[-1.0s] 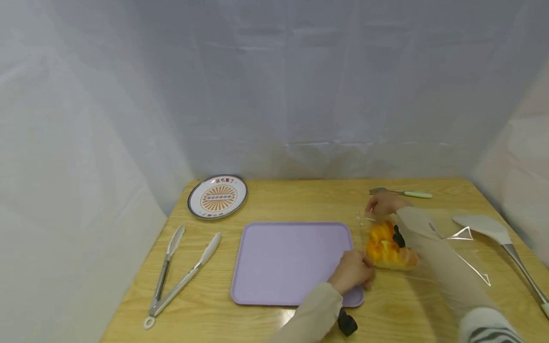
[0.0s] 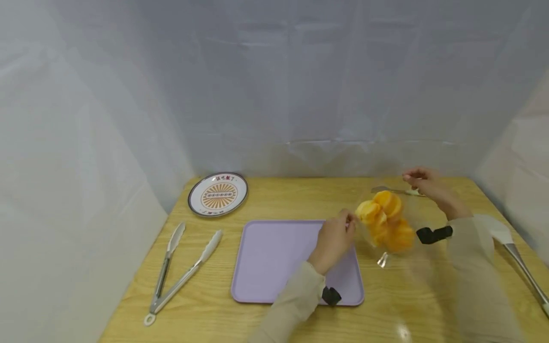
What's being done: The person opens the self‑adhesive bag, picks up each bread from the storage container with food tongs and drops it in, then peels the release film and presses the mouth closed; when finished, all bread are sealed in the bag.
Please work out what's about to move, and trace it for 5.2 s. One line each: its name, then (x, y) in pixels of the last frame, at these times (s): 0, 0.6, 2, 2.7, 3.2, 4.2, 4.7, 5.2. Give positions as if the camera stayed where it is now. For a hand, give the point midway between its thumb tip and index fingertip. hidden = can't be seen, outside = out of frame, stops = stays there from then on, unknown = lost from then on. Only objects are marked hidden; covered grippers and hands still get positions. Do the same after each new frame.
clear self-adhesive bag of bread: (388, 221) (402, 207) (413, 241) (404, 239) (411, 228) (408, 231) (412, 223) (408, 229)
left hand: (345, 220) (357, 178) (369, 219) (371, 213) (380, 207) (370, 215) (369, 205) (375, 198)
right hand: (388, 178) (451, 189) (451, 215) (426, 221) (432, 210) (440, 220) (450, 209) (445, 207)

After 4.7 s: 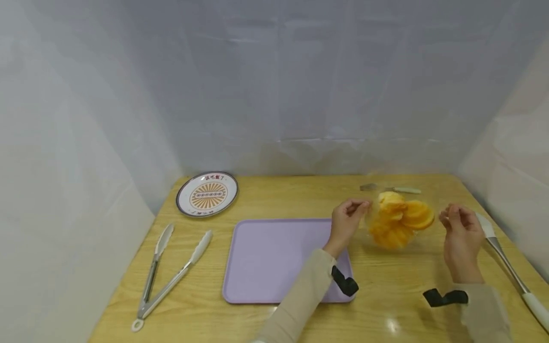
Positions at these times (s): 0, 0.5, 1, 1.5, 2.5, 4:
clear self-adhesive bag of bread: (401, 219) (398, 225) (398, 229) (398, 230) (399, 232) (394, 232)
left hand: (360, 203) (365, 196) (359, 190) (361, 189) (367, 199) (366, 199)
right hand: (436, 205) (432, 203) (442, 204) (435, 199) (368, 192) (380, 196)

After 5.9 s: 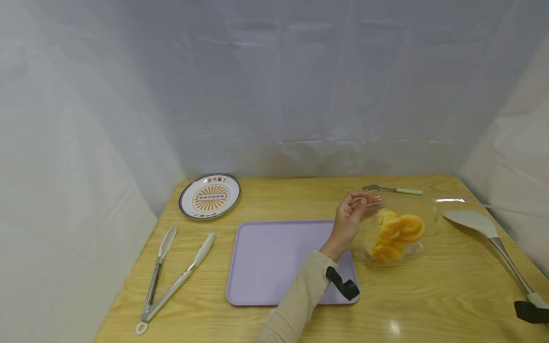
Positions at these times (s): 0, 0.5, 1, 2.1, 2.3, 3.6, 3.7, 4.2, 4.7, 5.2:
left hand: (360, 196) (362, 198) (356, 196) (357, 194) (357, 193) (349, 202) (350, 202) (354, 207) (366, 207) (370, 210)

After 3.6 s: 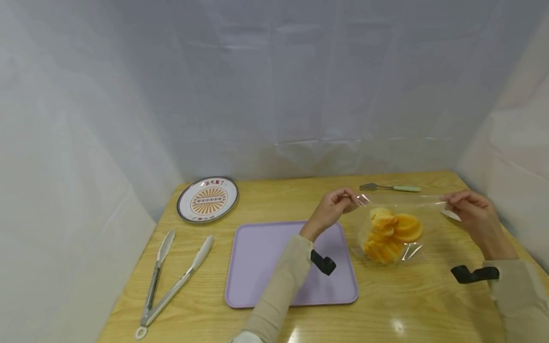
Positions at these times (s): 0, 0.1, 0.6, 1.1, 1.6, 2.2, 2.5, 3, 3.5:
clear self-adhesive bag of bread: (395, 231) (395, 231) (394, 231) (395, 233) (395, 235) (394, 234) (395, 235) (396, 236) (398, 259)
left hand: (346, 200) (346, 201) (351, 205) (362, 205) (366, 208) (360, 207) (358, 207) (354, 203) (352, 212)
right hand: (439, 200) (439, 201) (430, 196) (378, 202) (383, 213) (426, 206) (427, 206) (429, 206) (417, 211)

